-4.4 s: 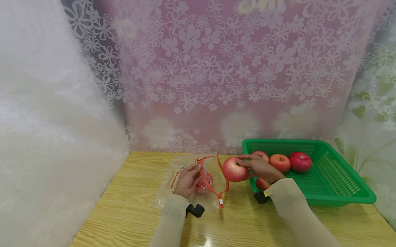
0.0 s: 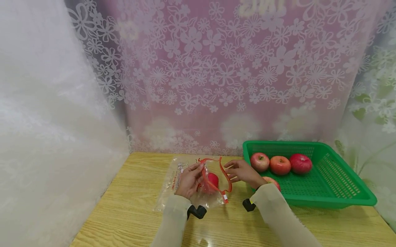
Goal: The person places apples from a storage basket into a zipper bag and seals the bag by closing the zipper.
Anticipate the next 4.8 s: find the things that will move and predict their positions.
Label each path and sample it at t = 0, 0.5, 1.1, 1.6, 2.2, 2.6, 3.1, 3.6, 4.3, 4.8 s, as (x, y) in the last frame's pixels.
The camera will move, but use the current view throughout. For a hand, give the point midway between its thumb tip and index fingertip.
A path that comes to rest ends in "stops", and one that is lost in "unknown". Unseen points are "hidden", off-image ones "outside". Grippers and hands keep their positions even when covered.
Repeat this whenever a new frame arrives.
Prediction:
clear zipper bag with orange seal: (196, 185) (196, 185) (196, 184) (196, 185) (196, 184) (197, 183) (202, 181) (204, 177) (206, 177) (208, 177)
pale red apple: (210, 183) (210, 183) (210, 183) (210, 183) (207, 184) (205, 186) (201, 188) (196, 187) (200, 189) (200, 189)
left hand: (208, 163) (208, 162) (207, 162) (206, 161) (205, 161) (202, 160) (198, 158) (195, 155) (196, 154) (198, 154)
right hand: (229, 168) (230, 168) (227, 174) (228, 180) (228, 181) (227, 178) (226, 169) (225, 163) (227, 161) (229, 162)

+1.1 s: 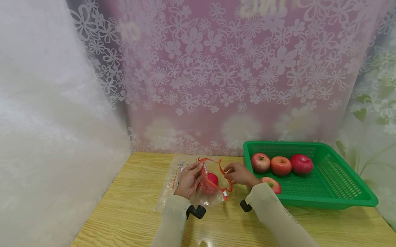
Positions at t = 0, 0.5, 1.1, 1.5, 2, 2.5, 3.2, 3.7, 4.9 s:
clear zipper bag with orange seal: (197, 185) (196, 185) (197, 184) (198, 183) (203, 181) (204, 177) (206, 177) stops
pale red apple: (210, 183) (210, 183) (208, 184) (205, 187) (202, 188) (196, 187) (200, 190) stops
left hand: (207, 162) (207, 162) (206, 161) (203, 160) (199, 158) (196, 156) (197, 154) stops
right hand: (228, 175) (229, 181) (229, 181) (227, 178) (227, 169) (226, 163) (228, 162) (230, 162) (233, 164)

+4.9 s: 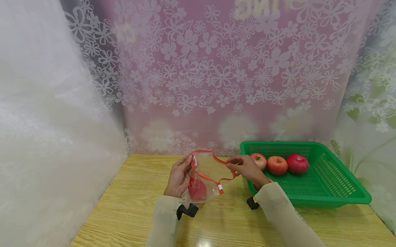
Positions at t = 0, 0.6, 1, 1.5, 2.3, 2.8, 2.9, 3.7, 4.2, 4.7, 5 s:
right hand: (230, 164) (236, 159) (245, 156) (256, 157) (267, 165) (269, 170) (269, 171) (268, 176) (269, 178) stops

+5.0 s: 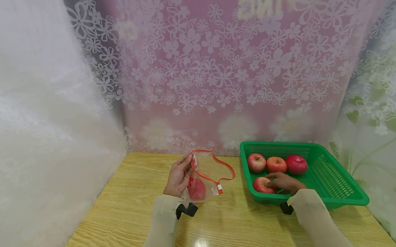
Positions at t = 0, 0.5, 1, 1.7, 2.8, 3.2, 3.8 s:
red apple with yellow top: (265, 186) (265, 185) (265, 186) (265, 185) (266, 182) (267, 180) (268, 177)
right hand: (268, 181) (269, 181) (270, 181) (269, 180) (271, 174) (273, 171) (274, 167)

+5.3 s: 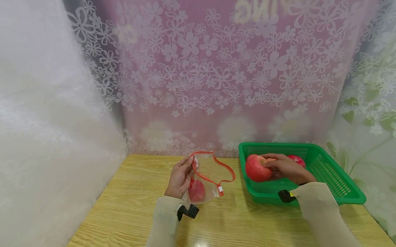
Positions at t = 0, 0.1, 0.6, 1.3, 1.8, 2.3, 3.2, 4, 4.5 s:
red apple with yellow top: (259, 168) (257, 168) (250, 167) (237, 166) (230, 167) (225, 169) (217, 172) (208, 191) (208, 191)
right hand: (264, 160) (263, 159) (256, 157) (243, 157) (235, 158) (229, 159) (221, 162) (226, 163) (232, 161)

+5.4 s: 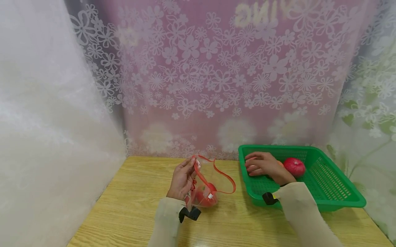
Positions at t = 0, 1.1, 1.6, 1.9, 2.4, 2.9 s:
right hand: (250, 159) (269, 155) (280, 153) (284, 153) (289, 155) (295, 157)

